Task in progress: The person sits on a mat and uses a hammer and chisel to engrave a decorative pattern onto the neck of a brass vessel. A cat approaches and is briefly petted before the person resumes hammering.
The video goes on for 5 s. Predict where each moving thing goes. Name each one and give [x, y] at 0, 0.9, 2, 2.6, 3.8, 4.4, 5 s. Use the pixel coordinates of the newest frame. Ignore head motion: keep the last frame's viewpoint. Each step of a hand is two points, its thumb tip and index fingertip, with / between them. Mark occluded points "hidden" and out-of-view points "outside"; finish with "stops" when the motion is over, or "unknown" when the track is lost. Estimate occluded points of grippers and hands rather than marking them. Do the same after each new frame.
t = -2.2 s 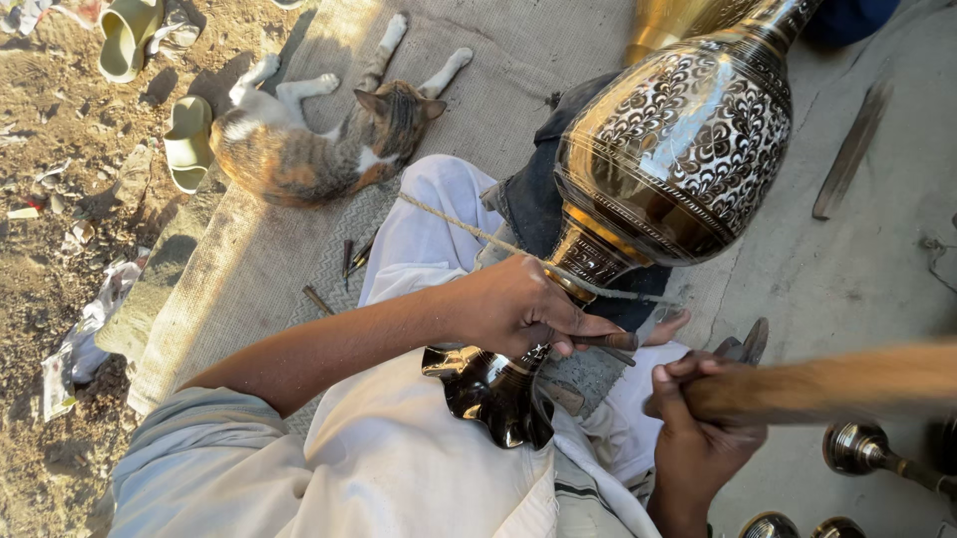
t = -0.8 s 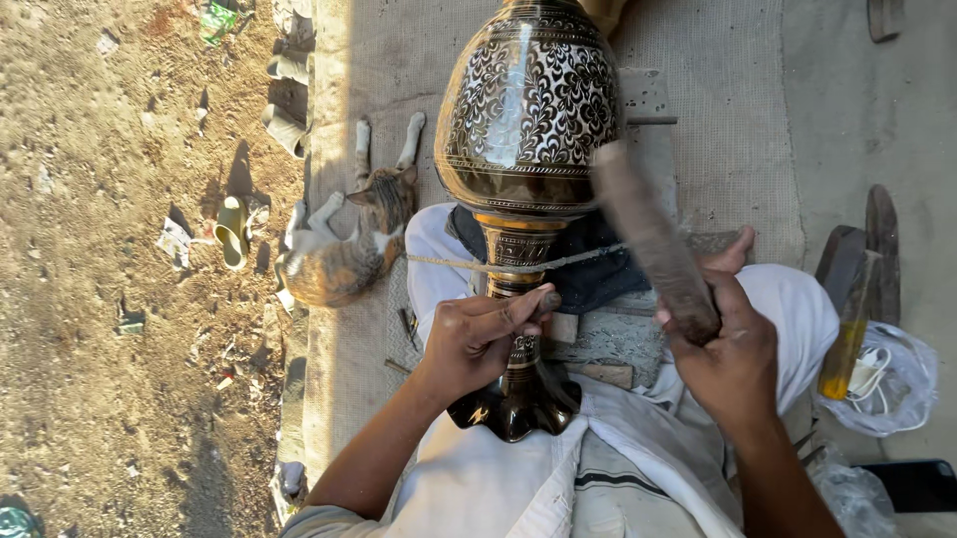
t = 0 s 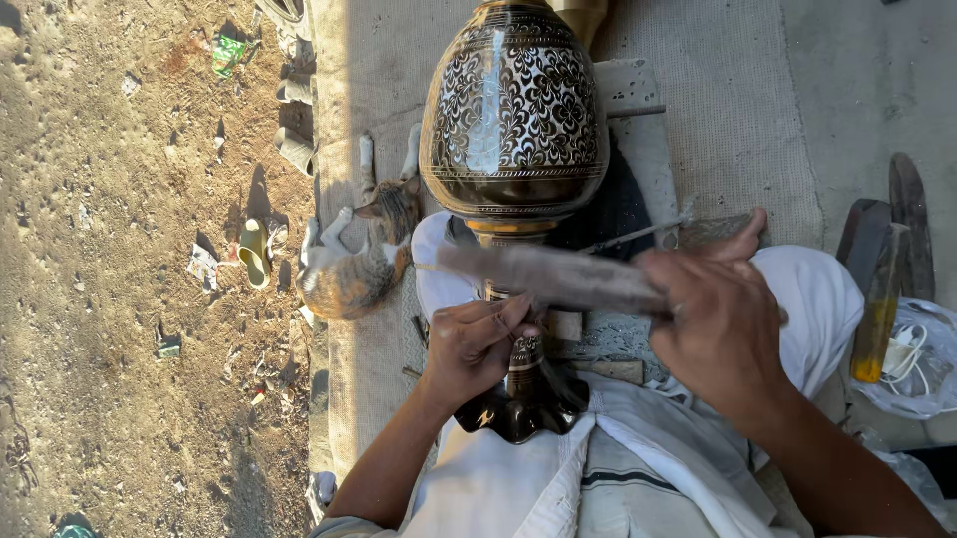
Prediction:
flat wooden mallet stick: [576, 281] [629, 274] [607, 257] [611, 264] [615, 261] [603, 293] [648, 254]
small metal chisel: [525, 308] [537, 304] [535, 302] [542, 298] [539, 297] [523, 308] [486, 280]
left hand: [528, 325]/[537, 287] [518, 332]/[537, 295] [516, 327]/[535, 290] [521, 328]/[542, 297] [515, 326]/[539, 288] [509, 322]/[528, 290] [512, 306]/[505, 266]
right hand: [661, 312]/[649, 254] [679, 313]/[668, 267] [645, 285]/[640, 262] [650, 298]/[637, 258] [672, 298]/[666, 251] [700, 343]/[689, 283] [710, 316]/[714, 266]

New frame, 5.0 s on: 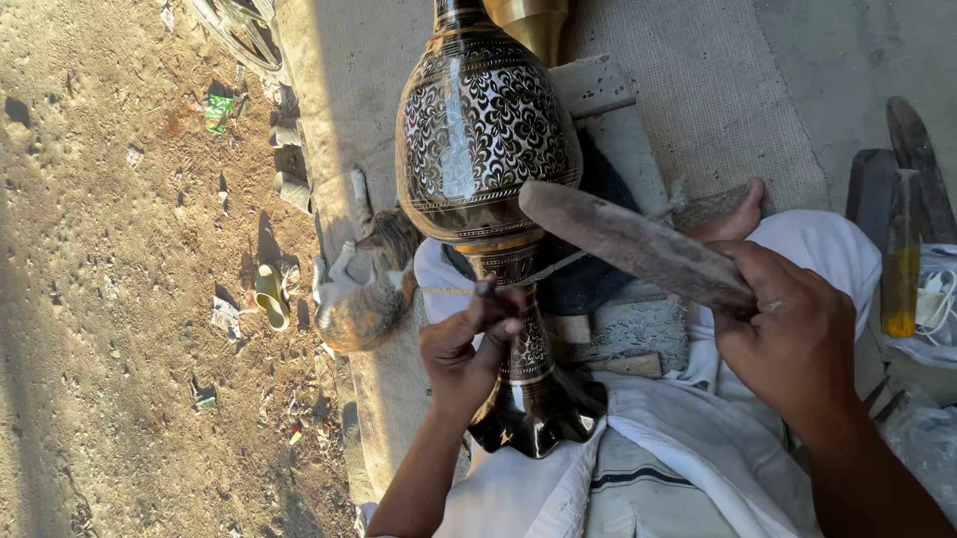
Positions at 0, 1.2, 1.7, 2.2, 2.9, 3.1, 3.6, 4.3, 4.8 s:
flat wooden mallet stick: [643, 248] [617, 289] [587, 261] [577, 262] [566, 278] [558, 282] [555, 277] [588, 254] [750, 219]
small metal chisel: [486, 299] [519, 314] [520, 305] [522, 308] [520, 314] [522, 314] [524, 313] [520, 294] [535, 302]
left hand: [516, 319]/[502, 283] [518, 326]/[529, 293] [522, 320]/[524, 293] [524, 323]/[525, 293] [525, 326]/[528, 295] [523, 326]/[528, 291] [521, 323]/[529, 292] [529, 319]/[521, 280] [529, 331]/[541, 300]
right hand: [715, 301]/[710, 251] [715, 319]/[693, 254] [678, 281]/[659, 234] [667, 293]/[633, 248] [666, 288]/[643, 241] [669, 285]/[640, 241] [658, 286]/[635, 245] [687, 302]/[670, 247] [684, 310]/[709, 261]

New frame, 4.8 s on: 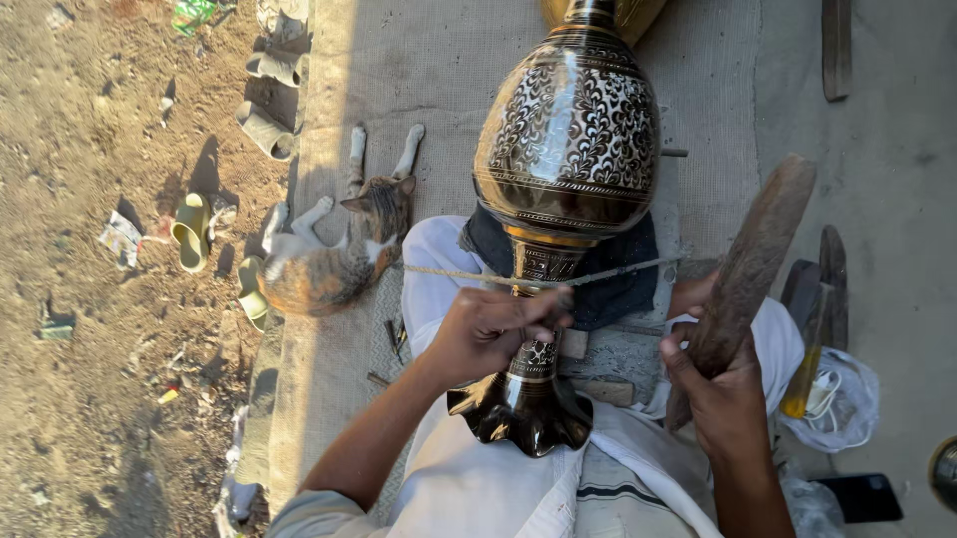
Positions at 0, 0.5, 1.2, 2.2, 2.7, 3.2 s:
flat wooden mallet stick: [743, 284] [835, 271] [831, 286] [839, 296] [698, 305] [699, 297]
small metal chisel: [550, 305] [575, 321] [586, 319] [592, 320] stops
left hand: [532, 332]/[563, 303] [531, 340]/[590, 310] [535, 335]/[598, 309] [570, 346]/[609, 311] stops
right hand: [666, 349]/[696, 312] [681, 333]/[702, 310] [678, 323]/[694, 308] [689, 320]/[710, 296] [698, 328]/[705, 303] [706, 334]/[718, 317]

